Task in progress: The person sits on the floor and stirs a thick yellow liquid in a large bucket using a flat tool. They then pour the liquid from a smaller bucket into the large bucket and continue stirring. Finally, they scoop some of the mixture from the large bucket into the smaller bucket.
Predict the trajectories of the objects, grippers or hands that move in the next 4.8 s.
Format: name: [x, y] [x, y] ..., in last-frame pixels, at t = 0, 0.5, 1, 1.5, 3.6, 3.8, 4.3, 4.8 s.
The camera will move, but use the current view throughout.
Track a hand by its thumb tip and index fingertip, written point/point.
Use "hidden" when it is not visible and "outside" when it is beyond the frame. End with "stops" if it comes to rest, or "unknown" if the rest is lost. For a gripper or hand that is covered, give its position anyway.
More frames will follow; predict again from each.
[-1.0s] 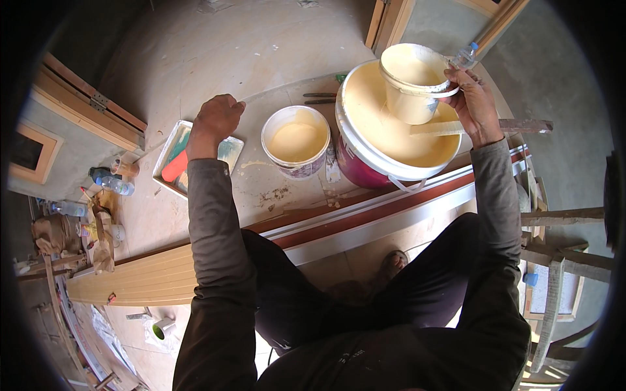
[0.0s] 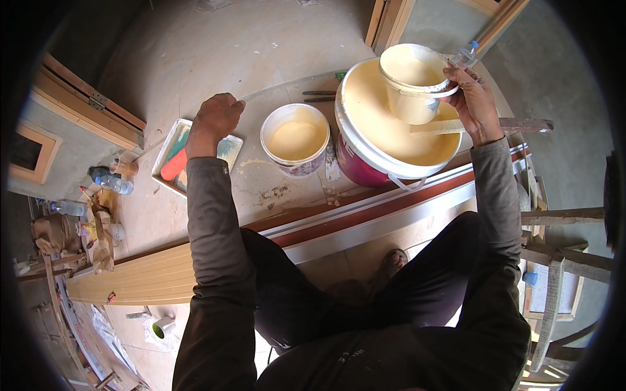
left hand: [243, 101]/[234, 107] [243, 101]/[234, 107] [242, 102]/[232, 104] [245, 101]/[234, 106] [235, 116]/[223, 116] [235, 116]/[222, 121] [235, 117]/[227, 120] [240, 116]/[230, 119]

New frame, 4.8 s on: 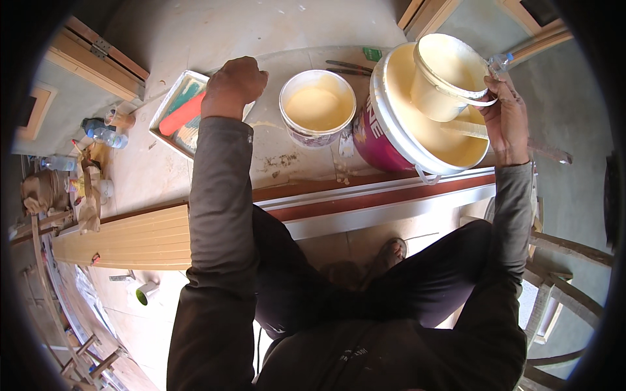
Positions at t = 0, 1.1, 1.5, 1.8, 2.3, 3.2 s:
small white plastic paint pail: [449, 76] [426, 59] [412, 55] [410, 54] [406, 50] [394, 50]
left hand: [262, 73]/[250, 74] [249, 76]/[238, 80] [243, 79]/[237, 78] [244, 77]/[237, 78] stops
right hand: [492, 79]/[486, 74] [469, 50]/[463, 48] [449, 34]/[443, 31] [438, 26]/[434, 25] [425, 21]/[429, 19] [401, 30]/[411, 17]

